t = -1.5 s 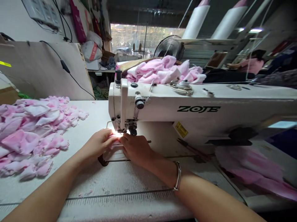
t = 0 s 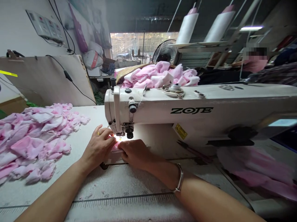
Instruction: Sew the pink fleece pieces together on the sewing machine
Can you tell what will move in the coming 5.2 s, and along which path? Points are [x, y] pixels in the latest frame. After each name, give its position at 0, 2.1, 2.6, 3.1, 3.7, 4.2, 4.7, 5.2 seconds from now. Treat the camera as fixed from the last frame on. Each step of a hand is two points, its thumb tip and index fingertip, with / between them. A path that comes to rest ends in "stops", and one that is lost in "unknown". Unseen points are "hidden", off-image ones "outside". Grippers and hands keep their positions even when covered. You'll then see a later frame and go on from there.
pink fleece piece: [116, 146] [113, 140] [113, 140] [113, 140] [113, 140] [113, 140] [113, 140] [125, 146]
small pink fleece piece: hidden [67, 150] [80, 147] [98, 156] [117, 161] [114, 147] [116, 148] [120, 146]
metal tweezers: [119, 151] hidden hidden hidden [124, 157] [124, 150] [128, 152] [135, 145]
left hand: [113, 140]/[114, 142] [68, 146]/[68, 149] [82, 145]/[78, 147] [100, 154]/[96, 156] [117, 160]/[116, 158] [115, 149]/[114, 146] [117, 150]/[117, 144] [118, 146]/[117, 147]

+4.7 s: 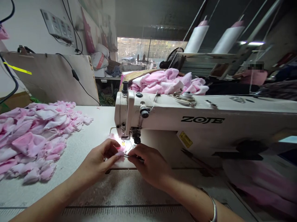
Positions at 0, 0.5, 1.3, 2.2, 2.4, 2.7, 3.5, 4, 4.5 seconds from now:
pink fleece piece: [119, 141] [128, 151] [126, 150] [120, 147] [120, 146] [119, 145] [117, 142] [116, 139] [119, 142]
small pink fleece piece: [120, 152] [123, 150] [123, 151] [124, 151] [126, 150] [126, 150] [127, 147] [125, 148] [123, 148]
metal tweezers: [133, 157] [139, 150] [138, 149] hidden hidden hidden hidden [129, 149] [129, 151]
left hand: [122, 155]/[122, 148] [122, 150]/[121, 151] [121, 151]/[122, 151] [120, 147]/[119, 146] [124, 150]/[121, 149] [123, 149]/[123, 149] [122, 151]/[126, 147] [123, 150]/[126, 148] [120, 146]/[120, 147]
right hand: [131, 158]/[128, 159] [138, 154]/[140, 158] [140, 154]/[141, 157] [132, 152]/[138, 155] [132, 152]/[136, 159] [133, 152]/[134, 160] [133, 151]/[136, 156] [132, 150]/[135, 156] [137, 153]/[135, 152]

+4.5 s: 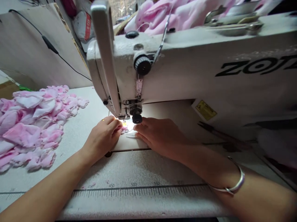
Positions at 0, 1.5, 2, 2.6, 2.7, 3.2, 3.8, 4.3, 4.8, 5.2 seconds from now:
pink fleece piece: [119, 123] [115, 121] [115, 120] [114, 120] [114, 119] [120, 126] [122, 126] [119, 124] [121, 123] [122, 125]
metal tweezers: [131, 131] [132, 130] [132, 126] [131, 124] [131, 125] [131, 130] [128, 136] [130, 138] [129, 133] [127, 133]
left hand: [120, 127]/[120, 128] [121, 134]/[125, 130] [121, 135]/[127, 129] [123, 132]/[124, 131] [122, 131]/[124, 131] [117, 127]/[117, 129] [120, 129]/[118, 130] [123, 133]/[124, 134] [121, 133]/[125, 132] [119, 129]/[118, 130]
right hand: [141, 133]/[138, 132] [136, 129]/[139, 133] [137, 126]/[138, 130] [138, 125]/[138, 127] [138, 125]/[137, 126] [140, 126]/[139, 129] [131, 134]/[133, 135] [133, 137]/[136, 140] [132, 133]/[133, 135] [130, 133]/[132, 133]

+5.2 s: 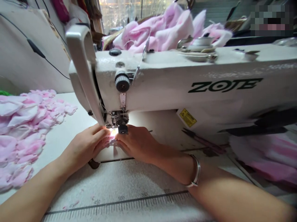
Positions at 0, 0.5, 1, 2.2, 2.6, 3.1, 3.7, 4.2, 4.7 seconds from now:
pink fleece piece: [110, 133] [108, 131] [109, 134] [107, 130] [110, 131] [106, 129] [104, 128] [109, 131] [106, 133]
metal tweezers: [116, 141] [118, 146] [117, 142] [118, 142] [120, 140] [119, 138] [120, 134] stops
left hand: [107, 138]/[106, 138] [111, 143]/[115, 143] [105, 138]/[109, 137] [110, 142]/[113, 142] [111, 141]/[112, 140] [111, 140]/[109, 143] [107, 144]/[115, 139] [103, 137]/[111, 136] [100, 133]/[102, 134]
right hand: [119, 141]/[121, 141] [121, 146]/[123, 148] [122, 140]/[123, 141] [123, 143]/[124, 145] [126, 139]/[127, 141] [125, 136]/[126, 138] [126, 133]/[126, 136] [130, 132]/[126, 134] [128, 133]/[130, 135]

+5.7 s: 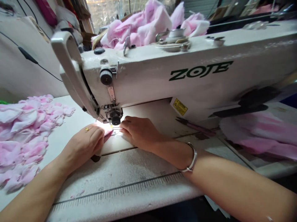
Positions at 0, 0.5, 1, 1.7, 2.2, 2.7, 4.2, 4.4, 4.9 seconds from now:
pink fleece piece: [105, 129] [105, 127] [103, 126] [102, 124] [100, 124] [98, 124] [108, 127] [102, 125] [103, 125]
metal tweezers: [118, 128] [118, 133] [117, 135] [118, 132] [120, 128] [118, 128] [118, 132] [118, 132] [119, 129]
left hand: [102, 137]/[103, 139] [105, 137]/[111, 135] [107, 139]/[113, 136] [109, 137]/[114, 134] [108, 138]/[115, 134] [109, 137]/[114, 135] [110, 134]/[111, 132] [109, 139]/[113, 136] [109, 138]/[113, 133]
right hand: [123, 129]/[123, 130] [124, 130]/[123, 132] [124, 133]/[124, 137] [125, 130]/[125, 133] [123, 126]/[126, 128] [122, 125]/[125, 128] [125, 128]/[125, 132] stops

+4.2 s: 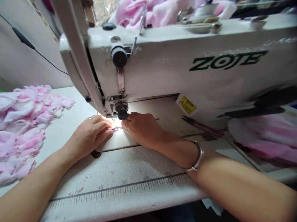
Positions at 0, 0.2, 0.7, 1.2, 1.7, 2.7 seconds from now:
pink fleece piece: [110, 122] [104, 119] [105, 120] [104, 119] [104, 120] [101, 121]
right hand: [128, 124]/[127, 129] [130, 124]/[127, 129] [129, 124]/[127, 127] [130, 121]/[127, 125] [127, 126]/[127, 129] [133, 127]/[130, 131]

